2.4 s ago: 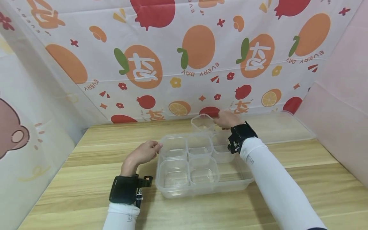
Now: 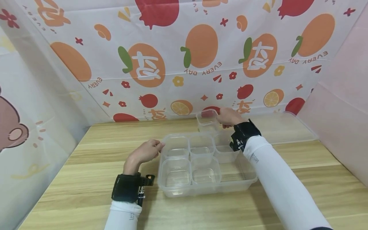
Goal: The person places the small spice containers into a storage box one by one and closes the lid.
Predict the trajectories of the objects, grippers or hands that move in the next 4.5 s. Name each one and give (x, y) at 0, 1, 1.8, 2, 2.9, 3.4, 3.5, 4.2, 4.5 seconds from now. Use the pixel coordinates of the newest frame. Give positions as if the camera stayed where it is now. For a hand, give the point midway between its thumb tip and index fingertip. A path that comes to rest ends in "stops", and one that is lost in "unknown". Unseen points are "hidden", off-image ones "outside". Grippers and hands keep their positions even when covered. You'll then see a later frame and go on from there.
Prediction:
small clear plastic container: (208, 121) (210, 119) (210, 116) (211, 116) (217, 116) (220, 118) (221, 118) (225, 122) (227, 123)
right hand: (205, 119) (211, 117) (213, 113) (214, 113) (222, 114) (225, 115) (226, 116) (231, 119) (234, 121)

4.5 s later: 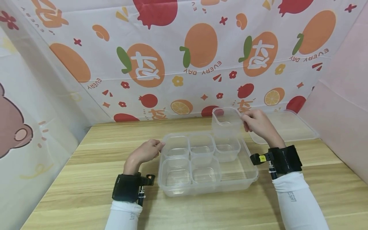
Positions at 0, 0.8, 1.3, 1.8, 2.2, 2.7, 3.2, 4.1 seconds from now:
small clear plastic container: (227, 123) (231, 129) (234, 131) (235, 134) (235, 136) (236, 138) (237, 147) (237, 155)
right hand: (235, 121) (241, 128) (243, 130) (245, 132) (246, 134) (247, 138) (247, 142) (240, 144)

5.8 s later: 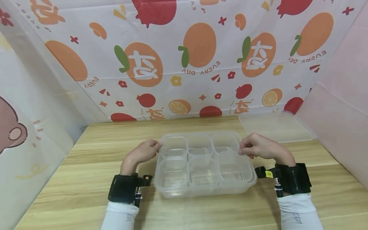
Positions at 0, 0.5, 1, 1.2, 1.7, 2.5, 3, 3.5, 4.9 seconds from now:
right hand: (231, 156) (231, 157) (230, 158) (229, 157) (229, 158) (234, 152) (238, 155) (237, 155) (239, 147)

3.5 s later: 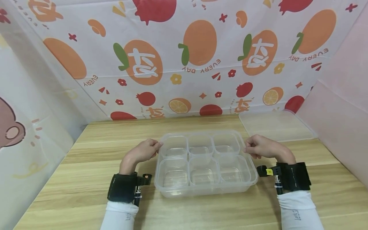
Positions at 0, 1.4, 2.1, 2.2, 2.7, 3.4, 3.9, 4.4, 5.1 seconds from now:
right hand: (238, 154) (240, 146) (253, 142) (253, 144) (257, 143) (261, 138) (267, 135) (265, 136) (266, 129)

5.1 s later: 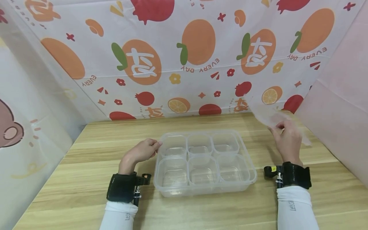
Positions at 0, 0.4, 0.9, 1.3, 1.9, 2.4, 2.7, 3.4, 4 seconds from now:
translucent plastic lid: (275, 119) (276, 108) (272, 104) (271, 100) (270, 105) (270, 110) (268, 107) (244, 105) (218, 116)
left hand: (151, 149) (152, 149) (151, 149) (151, 149) (151, 149) (151, 149) (151, 149) (149, 140) (158, 134)
right hand: (265, 128) (279, 118) (286, 113) (287, 117) (282, 120) (286, 120) (283, 118) (264, 113) (241, 118)

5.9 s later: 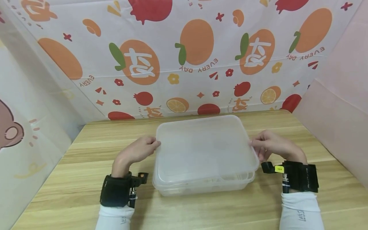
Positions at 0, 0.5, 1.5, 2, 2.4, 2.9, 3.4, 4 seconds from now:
translucent plastic lid: (205, 149) (203, 155) (202, 157) (202, 158) (200, 156) (200, 152) (203, 148) (203, 148)
large clear storage box: (203, 164) (203, 164) (203, 164) (202, 165) (200, 163) (200, 158) (203, 154) (203, 155)
left hand: (151, 144) (149, 150) (148, 156) (147, 157) (148, 155) (150, 151) (153, 147) (152, 149)
right hand: (241, 149) (240, 156) (236, 161) (235, 162) (234, 161) (233, 155) (235, 151) (234, 151)

